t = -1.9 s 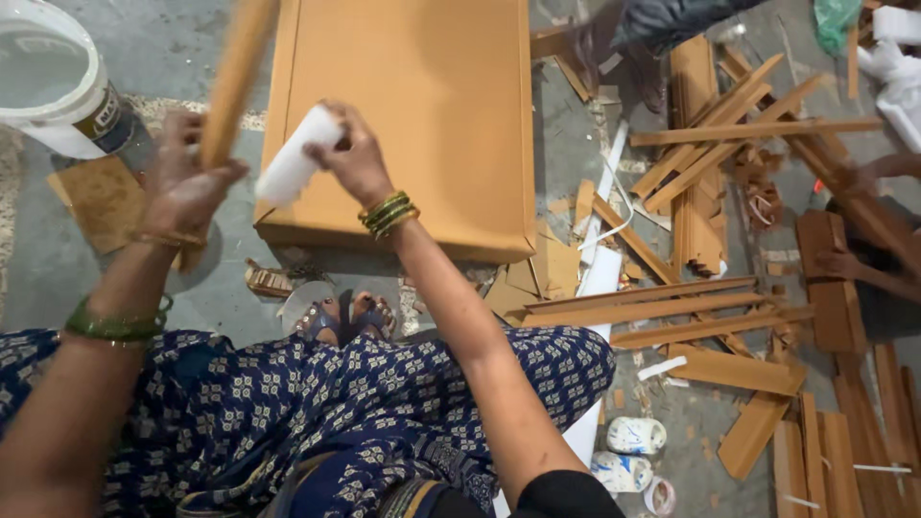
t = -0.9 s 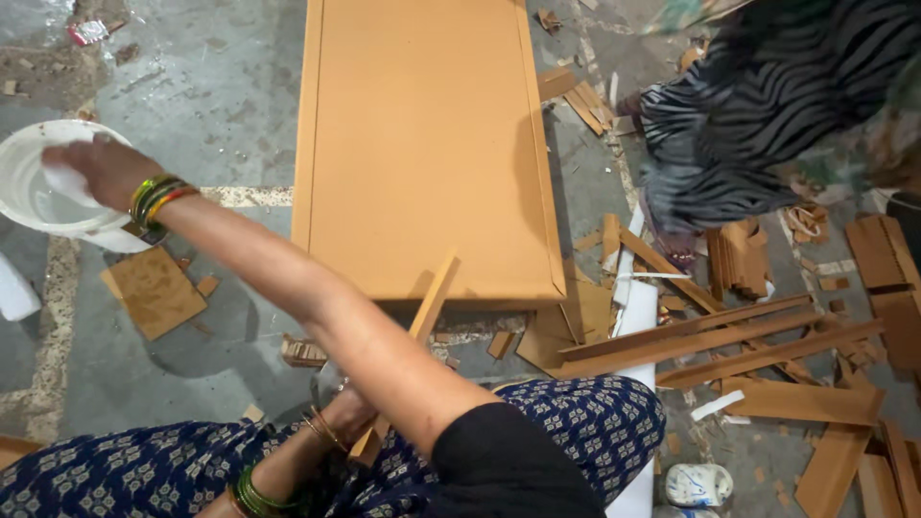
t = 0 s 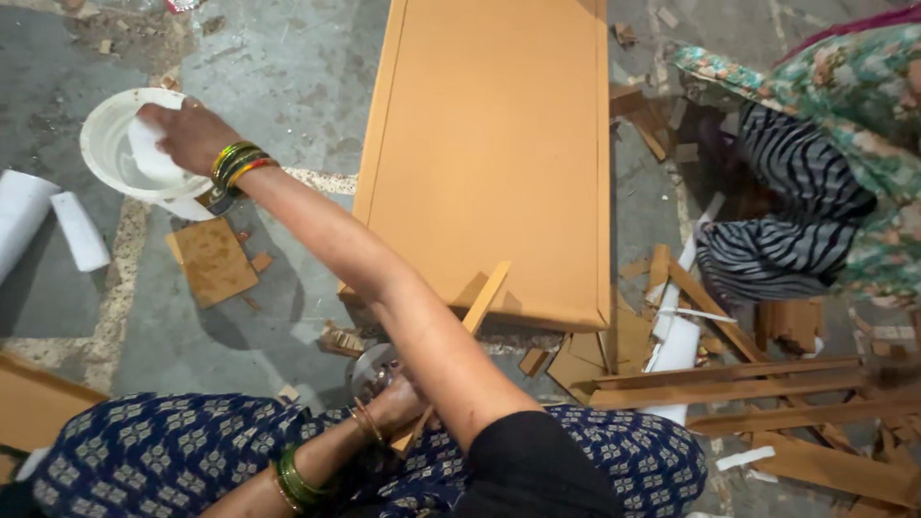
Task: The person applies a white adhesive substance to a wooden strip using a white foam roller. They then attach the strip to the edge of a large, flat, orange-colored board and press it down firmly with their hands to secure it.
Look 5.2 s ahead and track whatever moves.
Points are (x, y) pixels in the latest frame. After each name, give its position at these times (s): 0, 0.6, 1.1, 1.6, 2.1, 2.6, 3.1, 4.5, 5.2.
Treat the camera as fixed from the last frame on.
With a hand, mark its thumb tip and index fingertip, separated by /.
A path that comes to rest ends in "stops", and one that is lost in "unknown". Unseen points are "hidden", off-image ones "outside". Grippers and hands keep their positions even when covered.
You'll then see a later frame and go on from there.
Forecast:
long brown wooden edge strip: (458, 345) (453, 343) (444, 313) (347, 233) (323, 201) (332, 208) (368, 227) (334, 193) (377, 231)
white foam applicator piece: (153, 147) (169, 165) (213, 149) (174, 64) (418, 153) (396, 203) (422, 212) (393, 215) (508, 87)
left hand: (448, 388)/(451, 386) (442, 380)/(448, 377) (430, 361)/(431, 373) (339, 275)/(359, 279) (315, 264)/(335, 280) (324, 275)/(332, 251) (349, 295)/(356, 270) (317, 283)/(339, 263) (346, 299)/(364, 276)
right hand: (164, 155)/(142, 122) (207, 174)/(174, 145) (261, 169)/(250, 163) (219, 124)/(168, 103) (454, 204)/(442, 191) (421, 234)/(455, 210) (406, 222)/(453, 198) (396, 223)/(433, 195) (502, 99)/(550, 77)

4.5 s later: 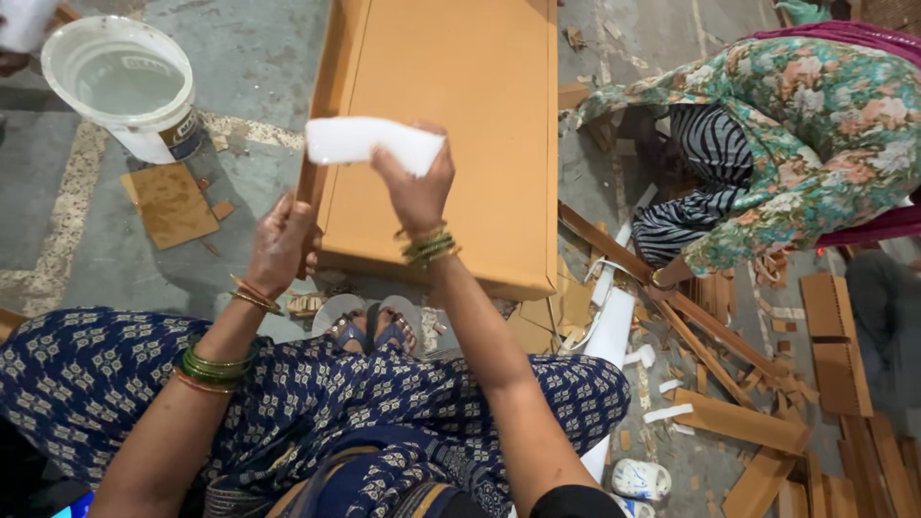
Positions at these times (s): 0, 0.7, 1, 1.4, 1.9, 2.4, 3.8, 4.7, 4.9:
long brown wooden edge strip: (319, 122) (357, 162) (360, 166) (353, 162) (351, 156) (350, 160) (325, 113) (320, 142) (317, 138)
white foam applicator piece: (374, 142) (480, 39) (454, 75) (416, 94) (442, 91) (396, 134) (350, 184) (382, 186) (385, 180)
left hand: (299, 202)/(317, 192) (325, 219)/(340, 206) (329, 223)/(336, 201) (327, 223)/(339, 206) (319, 215)/(333, 201) (318, 217)/(331, 198) (277, 183)/(317, 171) (301, 133)/(320, 124) (307, 135)/(317, 122)
right hand: (377, 149)/(411, 129) (474, 48)/(513, 35) (442, 84)/(484, 69) (411, 113)/(445, 101) (447, 115)/(457, 99) (409, 172)/(399, 165) (340, 197)/(366, 173) (395, 188)/(401, 170) (400, 182)/(415, 149)

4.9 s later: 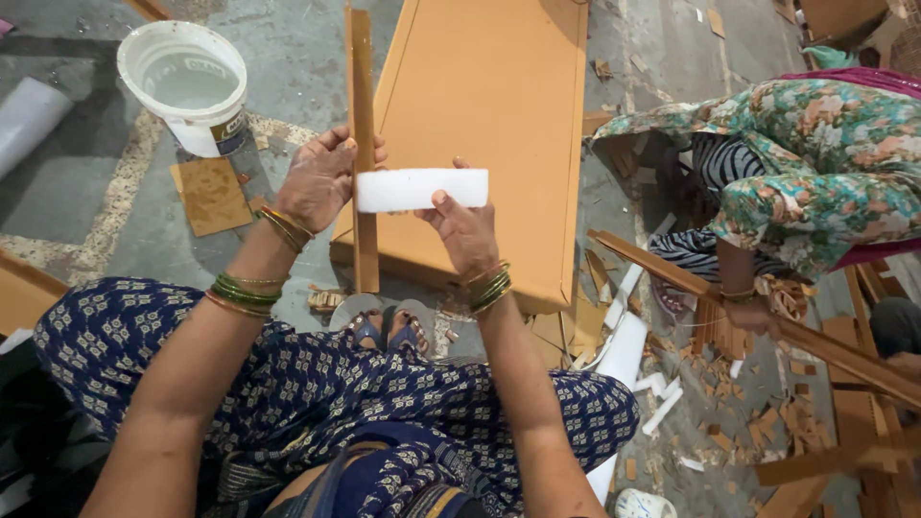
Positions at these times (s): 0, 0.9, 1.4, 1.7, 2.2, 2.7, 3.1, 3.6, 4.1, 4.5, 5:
long brown wooden edge strip: (363, 147) (338, 129) (272, 102) (284, 108) (286, 113) (121, 79) (81, 94) (95, 76) (113, 122) (169, 46) (377, 81)
white foam applicator piece: (422, 190) (395, 179) (398, 222) (383, 188) (378, 173) (347, 161) (150, 48) (154, 71) (275, 104) (364, 92) (469, 171)
left hand: (354, 143)/(363, 132) (333, 127)/(333, 115) (258, 94)/(255, 80) (274, 113)/(272, 92) (282, 124)/(275, 104) (132, 93)/(84, 64) (103, 102)/(50, 89) (128, 101)/(84, 83) (124, 125)/(99, 112) (165, 58)/(155, 37) (348, 70)/(350, 31)
right hand: (437, 192)/(452, 163) (395, 194)/(409, 162) (400, 231)/(410, 205) (373, 200)/(403, 167) (354, 188)/(367, 174) (331, 175)/(344, 161) (171, 70)/(168, 24) (183, 88)/(164, 45) (274, 113)/(271, 102) (387, 115)/(364, 88) (442, 185)/(470, 162)

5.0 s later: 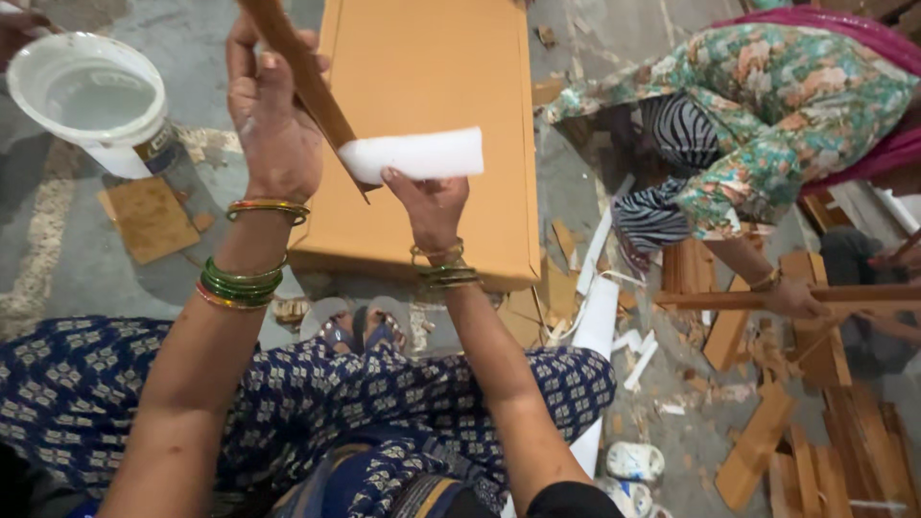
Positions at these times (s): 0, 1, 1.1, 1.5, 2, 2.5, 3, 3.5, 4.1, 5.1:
long brown wooden edge strip: (302, 75) (329, 109) (319, 109) (245, 105) (284, 97) (320, 150) (312, 160) (315, 165) (304, 165) outside
white foam applicator piece: (413, 155) (398, 131) (387, 127) (390, 200) (367, 159) (335, 39) outside (338, 37) (373, 17) (200, 205)
left hand: (269, 66)/(266, 26) (318, 117)/(314, 86) (309, 118)/(304, 86) (206, 87)/(204, 61) (276, 112)/(270, 82) (322, 170)/(314, 133) (298, 164)/(313, 147) (304, 173)/(301, 139) (306, 175)/(296, 144) outside
right hand: (388, 172)/(413, 146) (365, 147)/(381, 132) (357, 147)/(372, 131) (371, 211)/(383, 197) (343, 171)/(365, 147) (306, 58)/(329, 33) (378, 2)/outside (313, 66)/(355, 32) (349, 38)/(394, 3) (188, 210)/(197, 205)

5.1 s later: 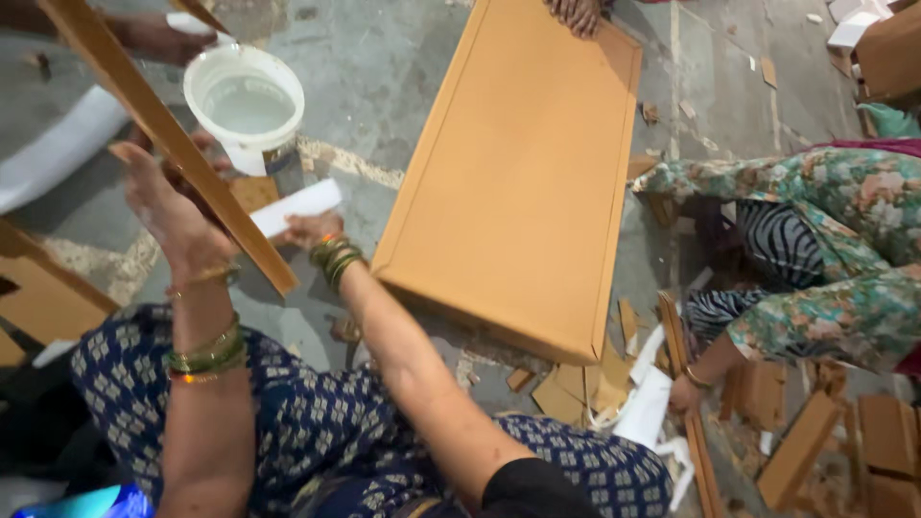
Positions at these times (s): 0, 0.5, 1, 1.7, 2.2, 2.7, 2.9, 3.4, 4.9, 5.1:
long brown wooden edge strip: (166, 132) (215, 140) (206, 138) (151, 137) (199, 139) (285, 160) (355, 184) (417, 220) (355, 234) (374, 241)
white foam applicator piece: (295, 207) (276, 209) (271, 210) (254, 219) (260, 197) (242, 216) stops
left hand: (136, 141)/(155, 116) (218, 144)/(214, 129) (218, 150)/(205, 130) (161, 144)/(142, 120) (199, 134)/(184, 112) (272, 156)/(275, 142) (348, 181)/(357, 174) (408, 204)/(423, 201) (332, 203)/(368, 228) (368, 214)/(380, 222)
right hand: (284, 209)/(292, 206) (248, 216)/(268, 214) (239, 211)/(250, 206) (263, 227)/(276, 235) (285, 219)/(288, 196) (377, 219)/(365, 204) (416, 252)/(406, 236) (447, 283)/(441, 268) (607, 275)/(613, 260) (623, 283)/(651, 280)

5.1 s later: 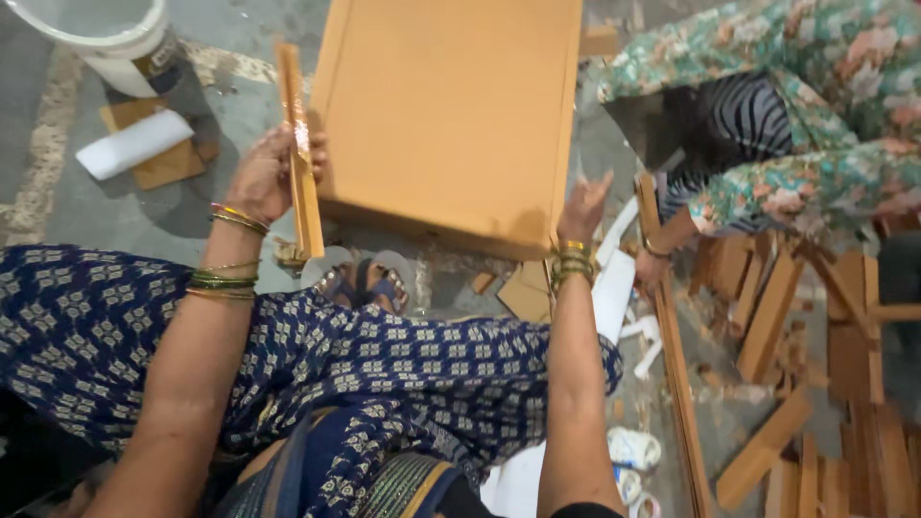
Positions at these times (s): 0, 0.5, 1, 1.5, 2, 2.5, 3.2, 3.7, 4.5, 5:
long brown wooden edge strip: (299, 151) (283, 79) (322, 90) (330, 84) (335, 87) (334, 79) (348, 100) (352, 101) (352, 97) (345, 93)
left hand: (284, 120)/(303, 129) (289, 66)/(295, 74) (325, 73)/(334, 80) (339, 75)/(348, 73) (336, 72)/(341, 90) (331, 66)/(349, 79) (342, 76)/(365, 86) (347, 80)/(366, 96) stops
right hand: (582, 176)/(613, 170) (597, 192)/(615, 195) (582, 198)/(601, 199) (579, 201)/(598, 200) (579, 200)/(599, 200) (578, 198)/(599, 198) (582, 200)/(607, 203) (592, 195)/(618, 199) (623, 206)/(649, 208) (622, 219)/(647, 221)

